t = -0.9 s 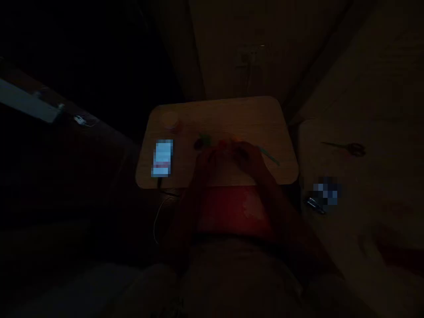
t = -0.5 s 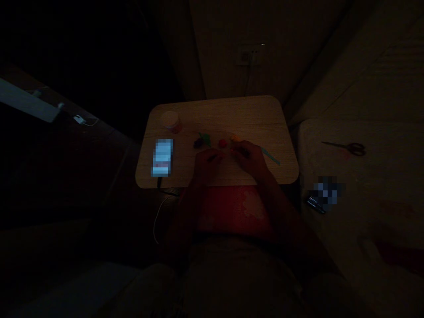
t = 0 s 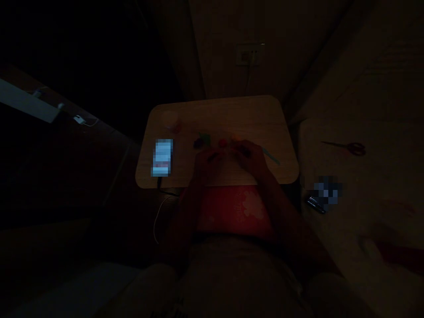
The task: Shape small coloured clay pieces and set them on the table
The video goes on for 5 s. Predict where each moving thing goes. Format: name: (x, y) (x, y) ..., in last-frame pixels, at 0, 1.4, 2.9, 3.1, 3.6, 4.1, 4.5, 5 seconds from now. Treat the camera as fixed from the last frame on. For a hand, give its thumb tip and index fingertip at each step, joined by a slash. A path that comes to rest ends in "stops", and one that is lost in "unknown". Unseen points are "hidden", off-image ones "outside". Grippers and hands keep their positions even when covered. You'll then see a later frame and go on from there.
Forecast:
right hand: (232, 150)/(233, 149) (230, 154)/(229, 152) (227, 158)/(229, 157) (230, 154)/(230, 153) (232, 153)/(229, 151) (228, 158)/(224, 154) (227, 161)/(227, 162) (236, 149)/(234, 153)

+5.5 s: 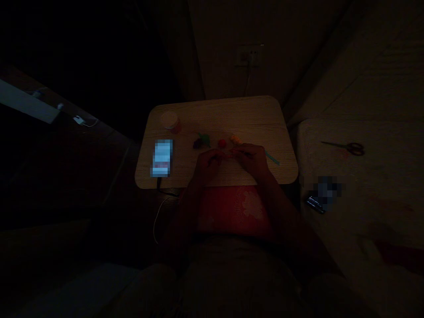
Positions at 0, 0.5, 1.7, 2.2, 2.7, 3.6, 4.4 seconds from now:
left hand: (217, 161)/(225, 160) (221, 155)/(225, 160) (226, 156)/(225, 160) (221, 150)/(224, 152) (224, 156)/(225, 156) (219, 150)/(216, 162) (223, 153)/(225, 155)

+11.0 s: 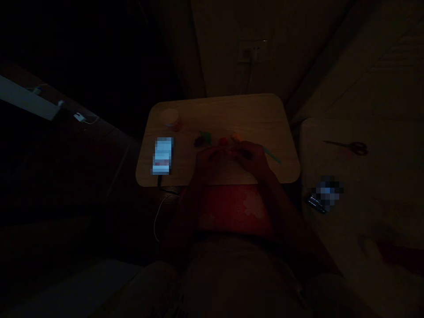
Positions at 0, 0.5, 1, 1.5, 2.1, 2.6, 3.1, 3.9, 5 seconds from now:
left hand: (223, 151)/(226, 148) (230, 154)/(225, 155) (232, 158)/(228, 153) (232, 157)/(230, 159) (230, 155)/(228, 155) (223, 153)/(220, 152) (226, 152)/(225, 142) (232, 158)/(231, 162) (222, 150)/(221, 159)
right hand: (230, 154)/(230, 153) (229, 156)/(229, 155) (230, 156)/(229, 156) (230, 158)/(230, 158) (229, 157)/(230, 156) (227, 157)/(229, 155) (228, 157)/(227, 149) (228, 160)/(227, 159) (241, 142)/(235, 148)

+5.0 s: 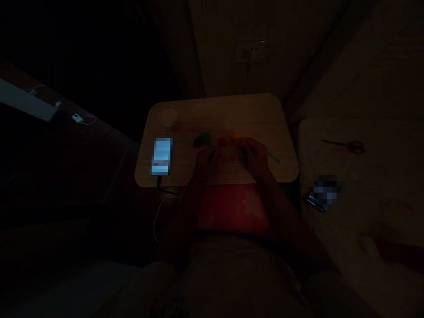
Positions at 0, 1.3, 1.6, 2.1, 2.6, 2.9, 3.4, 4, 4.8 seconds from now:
left hand: (221, 150)/(220, 159) (220, 149)/(223, 150) (216, 153)/(222, 152) (215, 155)/(222, 153) (215, 155)/(222, 155) (215, 156)/(222, 155) (215, 156)/(222, 155) (215, 160)/(223, 159) (215, 159)/(222, 159)
right hand: (239, 142)/(234, 148) (237, 146)/(237, 146) (239, 145)/(239, 148) (247, 138)/(247, 146) (242, 141)/(238, 142) (237, 146)/(241, 149) (246, 138)/(249, 154) (238, 144)/(237, 146) (237, 146)/(239, 148)

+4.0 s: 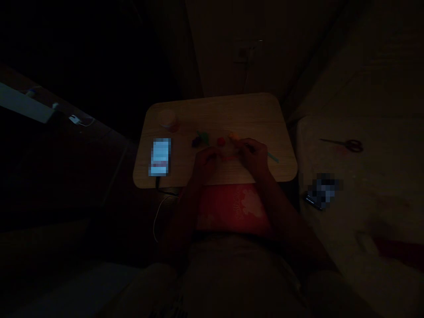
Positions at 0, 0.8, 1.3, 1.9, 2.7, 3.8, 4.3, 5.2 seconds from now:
left hand: (214, 160)/(222, 159) (214, 159)/(221, 159) (214, 159)/(222, 159) (214, 159)/(222, 159) (214, 159)/(222, 159) (231, 158)/(229, 156) (224, 153)/(223, 152) (224, 153)/(223, 152)
right hand: (237, 144)/(236, 146) (235, 146)/(238, 147) (239, 143)/(237, 147) (238, 142)/(237, 139) (242, 140)/(244, 151) (237, 143)/(235, 142) (233, 149)/(233, 148) (230, 151)/(230, 150)

